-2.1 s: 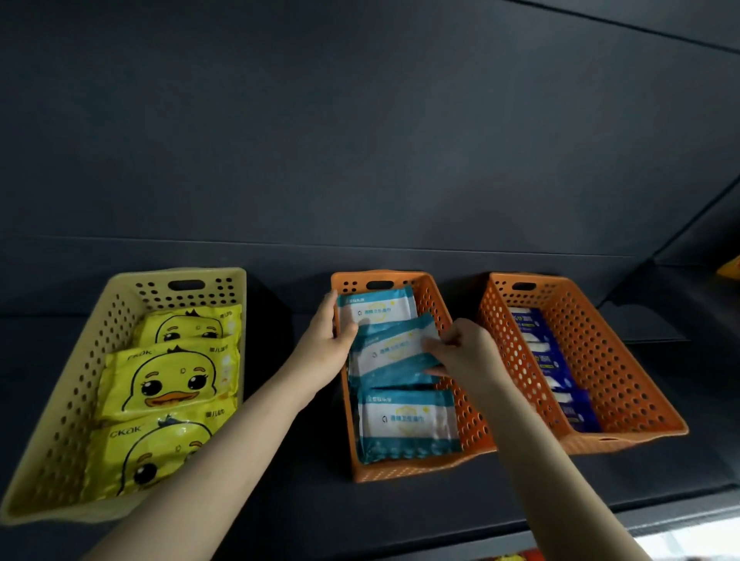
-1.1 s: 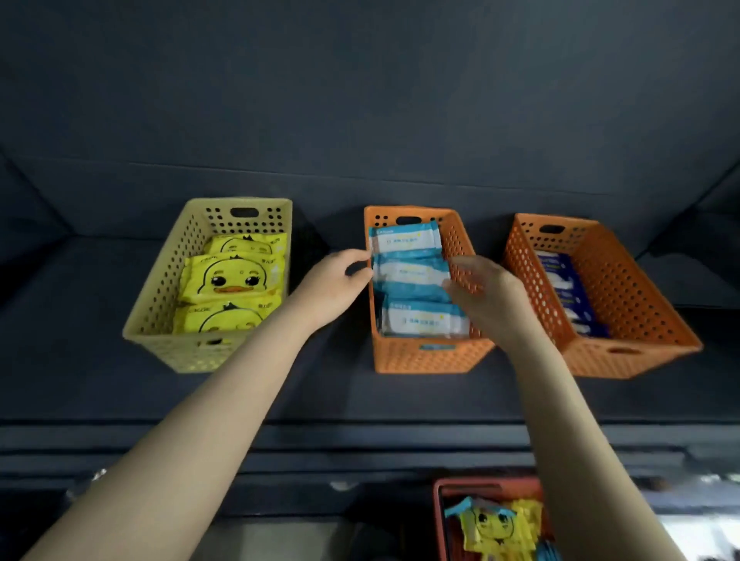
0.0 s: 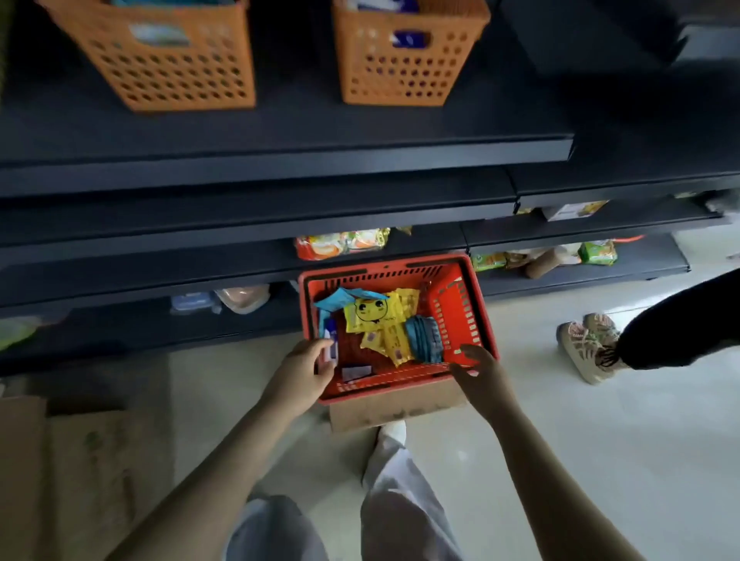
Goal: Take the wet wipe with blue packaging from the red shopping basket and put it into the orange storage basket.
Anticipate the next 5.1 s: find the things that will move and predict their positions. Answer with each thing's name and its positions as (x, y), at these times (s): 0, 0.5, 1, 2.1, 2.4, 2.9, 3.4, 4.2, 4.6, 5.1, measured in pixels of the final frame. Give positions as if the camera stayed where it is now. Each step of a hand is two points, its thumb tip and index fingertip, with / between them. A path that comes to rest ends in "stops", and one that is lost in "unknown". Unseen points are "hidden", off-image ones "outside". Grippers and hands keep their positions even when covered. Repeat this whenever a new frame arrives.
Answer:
blue and white wet wipe pack: (349, 297) (349, 297) (370, 310) (386, 325) (384, 310) (203, 240) outside outside outside outside
blue and white wet wipe pack: hidden hidden (431, 335) (451, 312) (504, 284) (404, 158) (67, 77) outside outside outside
left hand: (334, 360)/(332, 340) (376, 305)/(362, 280) (375, 314)/(359, 303) (383, 303)/(376, 306) (378, 268)/(376, 274) (140, 164)/(152, 175) outside outside outside outside
right hand: (451, 369)/(458, 353) (429, 329)/(431, 328) (430, 330)/(432, 332) (446, 309)/(451, 299) (483, 266)/(499, 251) (442, 97)/(379, 119) (99, 84)/(121, 65) outside outside outside

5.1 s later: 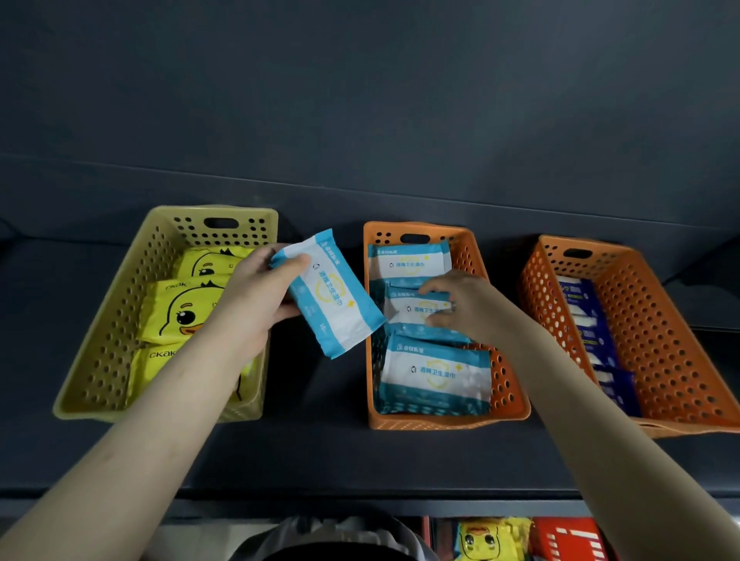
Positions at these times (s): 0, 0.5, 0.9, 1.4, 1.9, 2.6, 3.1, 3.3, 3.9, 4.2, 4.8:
blue and white wet wipe pack: (330, 293) (398, 273) (420, 256) (412, 261) (414, 254) stops
blue and white wet wipe pack: hidden hidden hidden hidden hidden hidden (451, 545) (451, 545) (456, 555) (456, 554) outside
left hand: (304, 255)/(303, 250) (360, 251)/(360, 252) (356, 265)/(350, 251) (367, 276)/(370, 262) (357, 310)/(353, 274) outside outside outside/(459, 536) (462, 545)/(456, 545) (471, 554)/(439, 529) outside
right hand: (426, 318)/(419, 289) (427, 275)/(422, 267) (450, 242)/(451, 235) (412, 262)/(421, 243) (463, 299)/(475, 266) outside outside outside outside outside outside

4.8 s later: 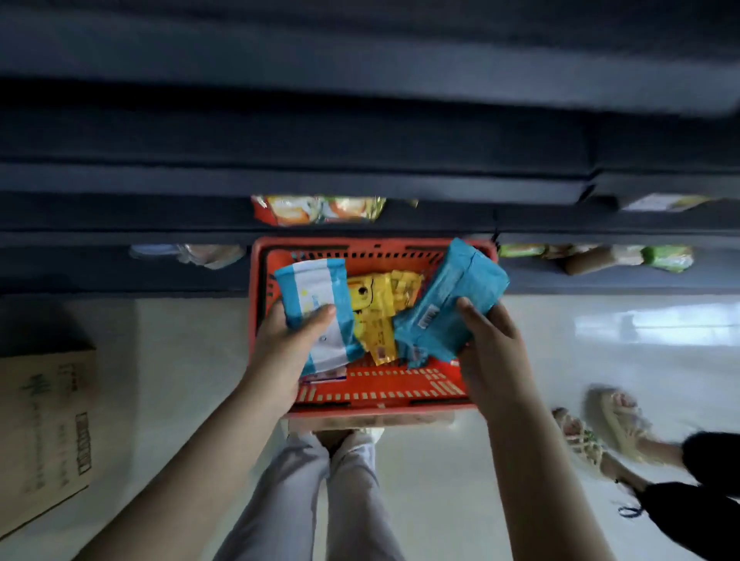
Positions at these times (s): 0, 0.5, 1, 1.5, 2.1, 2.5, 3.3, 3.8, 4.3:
blue and white wet wipe pack: (318, 315) hidden hidden hidden hidden hidden hidden outside outside
blue and white wet wipe pack: (452, 302) hidden hidden hidden outside outside stops

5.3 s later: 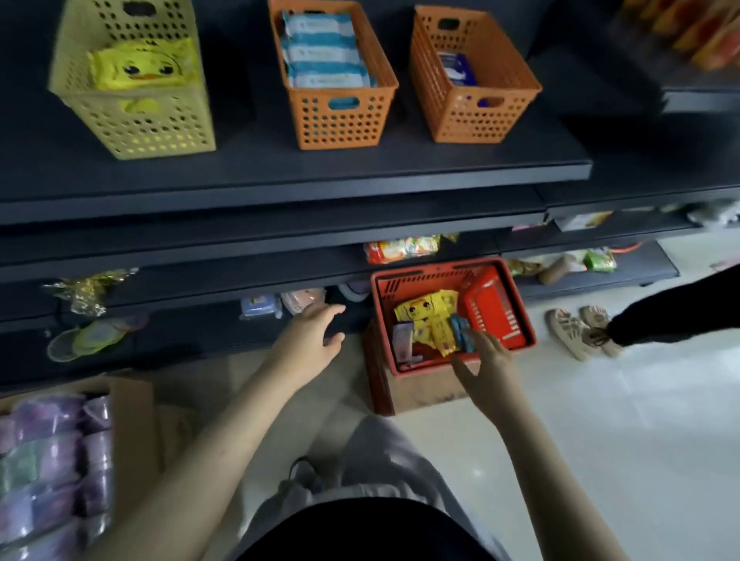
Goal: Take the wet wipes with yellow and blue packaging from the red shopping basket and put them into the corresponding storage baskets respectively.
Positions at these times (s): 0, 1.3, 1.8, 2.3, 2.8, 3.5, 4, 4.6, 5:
yellow duck wet wipe pack: (421, 309) (425, 325) (438, 303) (488, 284) (313, 233) (228, 93) (228, 41) (199, 12) outside
blue and white wet wipe pack: hidden (465, 336) (491, 296) (547, 282) (417, 204) (346, 55) (323, 39) (320, 46) (320, 46)
left hand: (341, 332)/(342, 305) (426, 320)/(406, 308) (439, 295)/(426, 295) (474, 260)/(475, 262) (288, 184)/(291, 190) (204, 41)/(206, 41) outside/(174, 2) outside outside
right hand: (451, 362)/(462, 333) (460, 327)/(464, 332) (489, 294)/(491, 289) (531, 264)/(528, 258) (426, 175)/(410, 199) (354, 51)/(370, 36) (327, 23)/(333, 4) outside outside

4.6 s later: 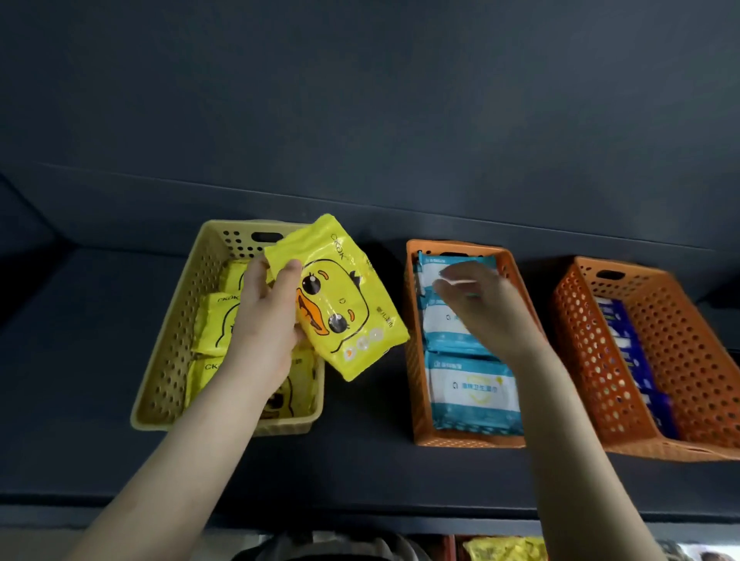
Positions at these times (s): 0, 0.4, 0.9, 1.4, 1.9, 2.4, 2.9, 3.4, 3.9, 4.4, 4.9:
yellow duck wet wipe pack: (335, 296) (270, 261) (254, 222) (276, 254) (262, 267) (258, 268) (255, 268) (263, 277) stops
left hand: (293, 259)/(285, 248) (200, 246)/(193, 265) (182, 214)/(178, 229) (208, 234)/(208, 234) (211, 241)/(209, 238) (213, 243)/(206, 242) (213, 241)/(217, 247) (388, 387)/(387, 354) outside outside outside
right hand: (435, 283)/(438, 274) (320, 257)/(314, 257) (301, 204)/(295, 203) (303, 219)/(317, 229) (266, 271)/(284, 239) (240, 284)/(250, 256) (249, 280)/(266, 236) (530, 446)/(544, 408) outside outside outside

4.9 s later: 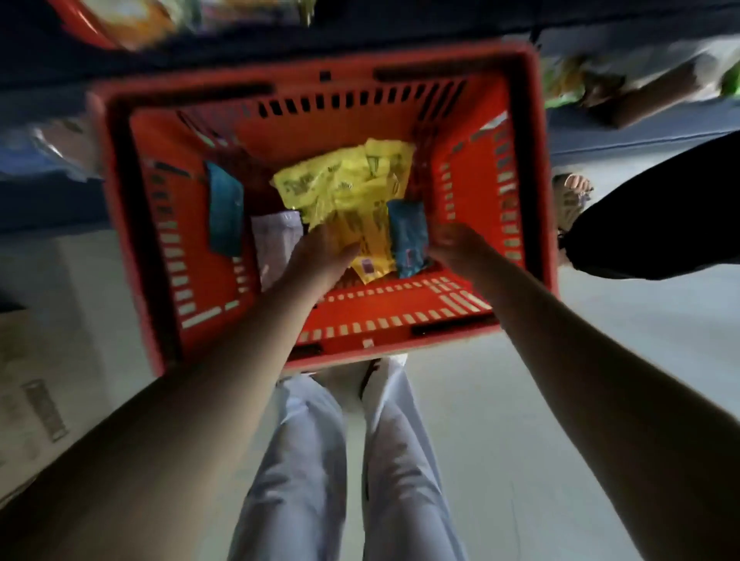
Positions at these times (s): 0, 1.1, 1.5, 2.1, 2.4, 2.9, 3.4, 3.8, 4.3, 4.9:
yellow duck wet wipe pack: (327, 185) (260, 213) hidden hidden hidden hidden hidden hidden hidden hidden
blue and white wet wipe pack: (408, 237) (470, 188) hidden hidden hidden hidden hidden hidden hidden hidden
left hand: (360, 243)/(344, 234) (255, 206)/(258, 211) unknown
right hand: (427, 254)/(428, 255) (473, 172)/(471, 152) unknown

